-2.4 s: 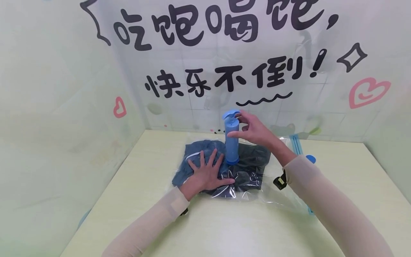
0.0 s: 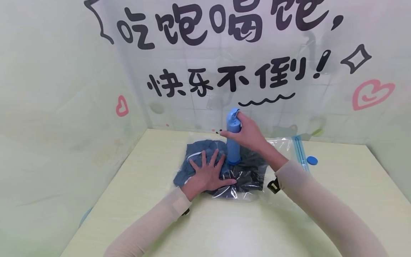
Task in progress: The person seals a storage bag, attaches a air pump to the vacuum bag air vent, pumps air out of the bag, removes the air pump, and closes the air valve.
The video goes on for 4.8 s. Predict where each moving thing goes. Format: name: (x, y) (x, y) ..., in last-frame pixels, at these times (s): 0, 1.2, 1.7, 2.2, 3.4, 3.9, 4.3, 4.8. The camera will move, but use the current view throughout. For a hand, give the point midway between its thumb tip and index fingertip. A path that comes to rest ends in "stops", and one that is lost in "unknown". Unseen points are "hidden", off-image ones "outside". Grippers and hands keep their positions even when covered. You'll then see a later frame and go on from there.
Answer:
blue hand air pump: (234, 138) (232, 138) (232, 142) (234, 138) (230, 142) (227, 141) (231, 141) (226, 144)
right hand: (220, 125) (224, 125) (219, 129) (222, 128) (218, 135) (217, 134) (218, 131) (217, 136)

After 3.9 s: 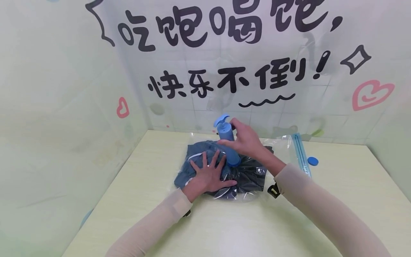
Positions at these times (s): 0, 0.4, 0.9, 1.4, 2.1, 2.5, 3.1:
right hand: (217, 135) (218, 132) (217, 137) (224, 134) (221, 132) (215, 132) (225, 127)

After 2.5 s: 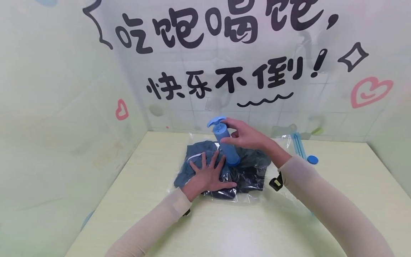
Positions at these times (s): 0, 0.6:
left hand: (224, 169) (223, 139)
right hand: (213, 132) (223, 127)

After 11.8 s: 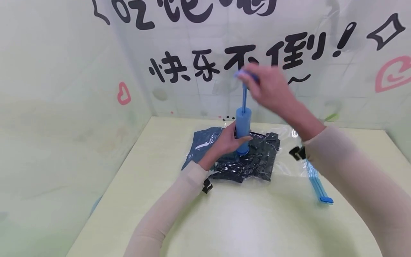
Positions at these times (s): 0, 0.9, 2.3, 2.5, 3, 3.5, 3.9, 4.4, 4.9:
left hand: (242, 129) (236, 142) (233, 152) stops
right hand: (232, 81) (235, 118) (235, 122) (235, 121) (235, 123) (238, 126) (236, 124) stops

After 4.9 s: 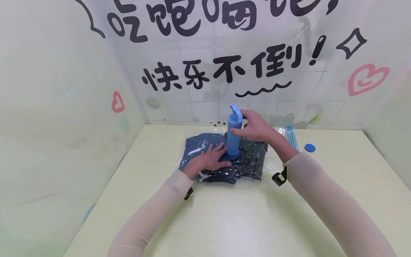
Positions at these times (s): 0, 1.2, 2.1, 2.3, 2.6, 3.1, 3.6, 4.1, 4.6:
right hand: (226, 125) (227, 121) (228, 122) (224, 121) (219, 122) (222, 122) (225, 120) (224, 114) (229, 115)

